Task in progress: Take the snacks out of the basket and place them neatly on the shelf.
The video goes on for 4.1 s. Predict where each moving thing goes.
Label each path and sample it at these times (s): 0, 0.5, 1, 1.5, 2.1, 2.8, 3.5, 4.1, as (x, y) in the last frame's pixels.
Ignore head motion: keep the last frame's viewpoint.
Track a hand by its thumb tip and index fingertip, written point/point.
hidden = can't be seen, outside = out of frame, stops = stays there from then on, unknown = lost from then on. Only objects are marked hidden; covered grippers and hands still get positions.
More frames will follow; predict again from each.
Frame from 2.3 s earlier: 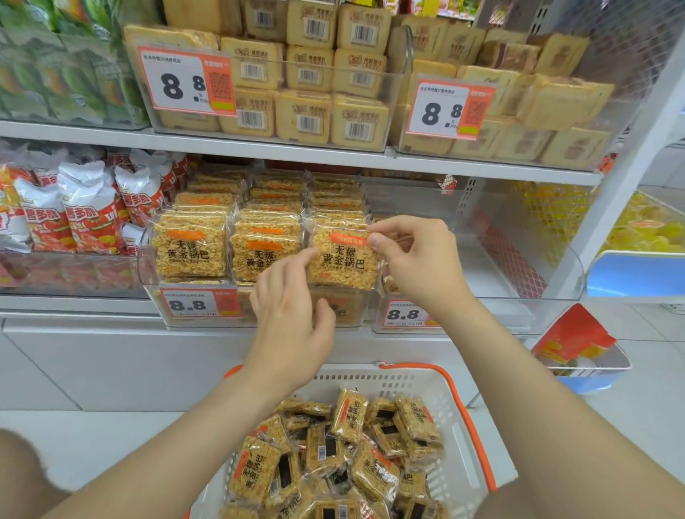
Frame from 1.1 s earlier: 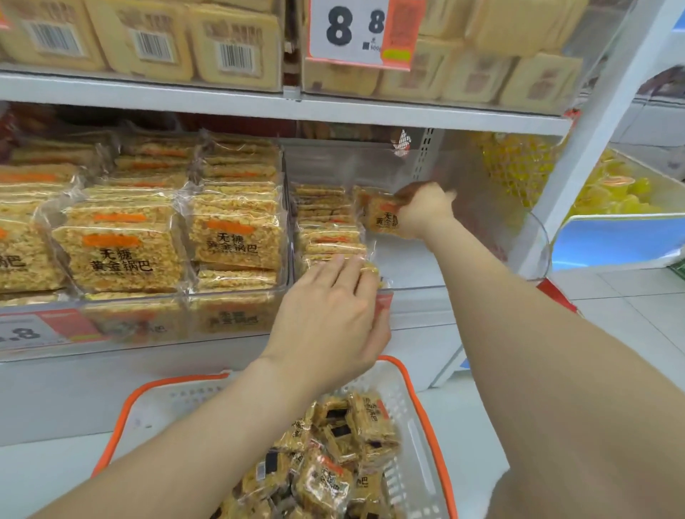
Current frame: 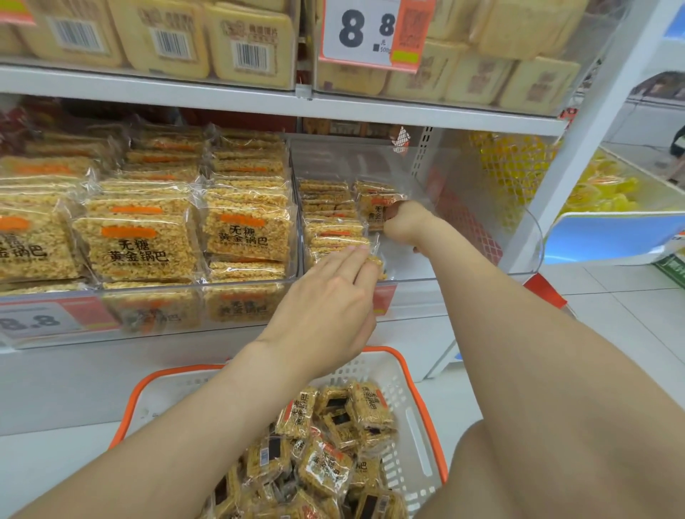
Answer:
rice cracker packet with orange label: hidden hidden (204, 433) (201, 436) (251, 398) (266, 395) (415, 210) (384, 216)
left hand: (360, 302)/(366, 269) (303, 373)/(296, 360) (173, 499)/(239, 456) (166, 483)/(175, 481) (242, 362)/(241, 370) (252, 365)/(250, 345) (351, 306)/(366, 279) (351, 318)/(359, 283)
right hand: (392, 225)/(391, 227) (348, 233)/(353, 245) (271, 449)/(281, 466) (247, 442)/(247, 438) (250, 406)/(244, 340) (259, 393)/(254, 341) (434, 210)/(419, 194) (392, 223)/(403, 208)

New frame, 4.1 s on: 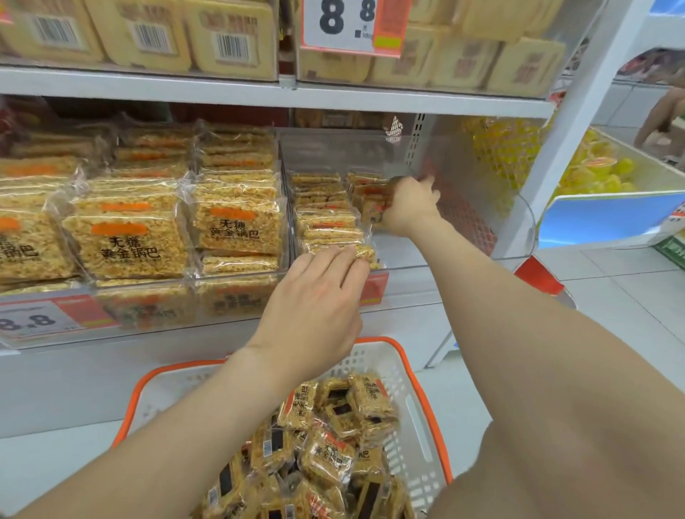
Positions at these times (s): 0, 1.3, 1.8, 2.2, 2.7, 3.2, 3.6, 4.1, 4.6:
rice cracker packet with orange label: (280, 512) (280, 512) (280, 512) outside (311, 370) (327, 349) (336, 354) (384, 220) (392, 217)
left hand: (345, 307)/(351, 273) (309, 371)/(313, 370) outside/(315, 497) (289, 507)/(279, 509) (289, 368)/(295, 383) (284, 327)/(306, 345) (328, 323)/(322, 318) (339, 243)/(337, 210) (377, 288)/(349, 248)
right hand: (385, 213)/(396, 198) (372, 268)/(385, 279) (328, 405)/(344, 416) (339, 389)/(338, 385) (336, 410)/(314, 359) (358, 346)/(338, 322) (323, 365)/(339, 304) (387, 207)/(395, 205) (408, 215)/(420, 202)

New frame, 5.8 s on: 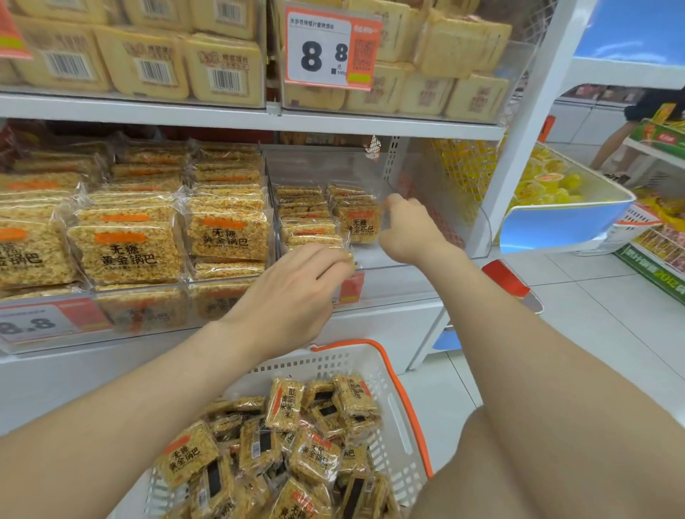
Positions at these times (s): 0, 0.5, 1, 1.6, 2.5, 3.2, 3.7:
rice cracker packet with orange label: (299, 504) (299, 504) outside (334, 479) (389, 280) (362, 234) (351, 226)
left hand: (319, 291)/(342, 271) (345, 432)/(340, 433) outside/(329, 468) (339, 450)/(326, 456) (349, 256)/(346, 247) (326, 287)/(353, 264) (326, 287)/(352, 265)
right hand: (393, 229)/(387, 214) (371, 316)/(378, 327) (350, 353)/(342, 353) (366, 338)/(357, 336) (384, 254)/(384, 268) (370, 236)/(374, 217) (367, 230)/(369, 212)

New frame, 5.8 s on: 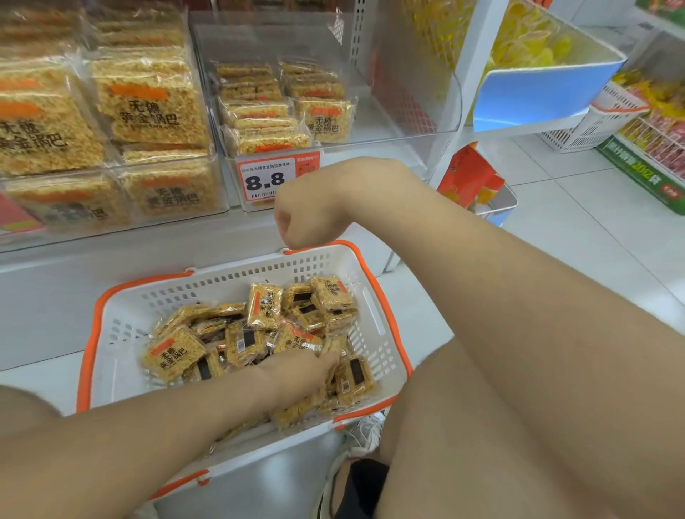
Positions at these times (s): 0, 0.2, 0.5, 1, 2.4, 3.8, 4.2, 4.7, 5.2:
rice cracker packet with orange label: hidden (327, 350) (334, 307) (332, 247) (329, 128) hidden (319, 116) stops

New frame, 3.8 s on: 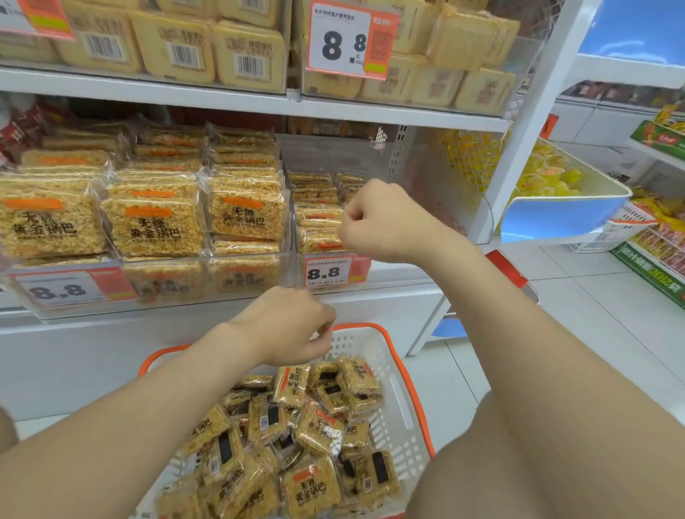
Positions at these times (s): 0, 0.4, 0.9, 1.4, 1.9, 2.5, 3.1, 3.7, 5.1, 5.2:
rice cracker packet with orange label: (205, 428) (208, 430) (210, 432) (212, 434) (321, 392) (341, 275) (389, 190) (377, 230) stops
left hand: (327, 330)/(314, 336) (251, 398)/(262, 402) (217, 406)/(227, 399) (223, 388)/(224, 393) (327, 347)/(324, 350) (305, 260)/(314, 248) (330, 234)/(326, 201) (324, 284)/(347, 249) (220, 396)/(214, 389) (208, 398)/(213, 389)
right hand: (360, 229)/(370, 243) (338, 348)/(352, 356) (304, 344)/(319, 349) (306, 345)/(320, 349) (333, 374)/(339, 349) (368, 282)/(358, 256) (403, 184)/(398, 175) (376, 234)/(403, 208) (278, 354)/(271, 356) (271, 343)/(265, 343)

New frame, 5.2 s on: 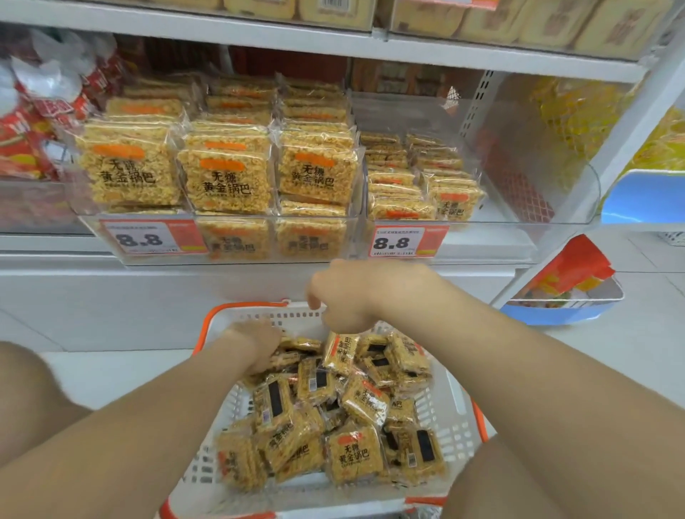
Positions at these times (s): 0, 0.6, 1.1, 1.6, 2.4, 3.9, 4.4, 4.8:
rice cracker packet with orange label: hidden (300, 350) (351, 363) (390, 326) (493, 177) hidden (463, 213) (463, 213)
left hand: (264, 353)/(267, 345) (296, 330)/(306, 330) (354, 339)/(354, 307) (355, 308)/(367, 301) (417, 252)/(433, 225) (385, 288)/(391, 289) (326, 372)/(341, 348) (335, 382)/(347, 353)
right hand: (332, 309)/(324, 308) (351, 291)/(345, 292) (361, 343)/(358, 295) (410, 317)/(410, 295) (507, 152)/(492, 157) (476, 190)/(447, 209) (391, 306)/(378, 308) (398, 289)/(385, 289)

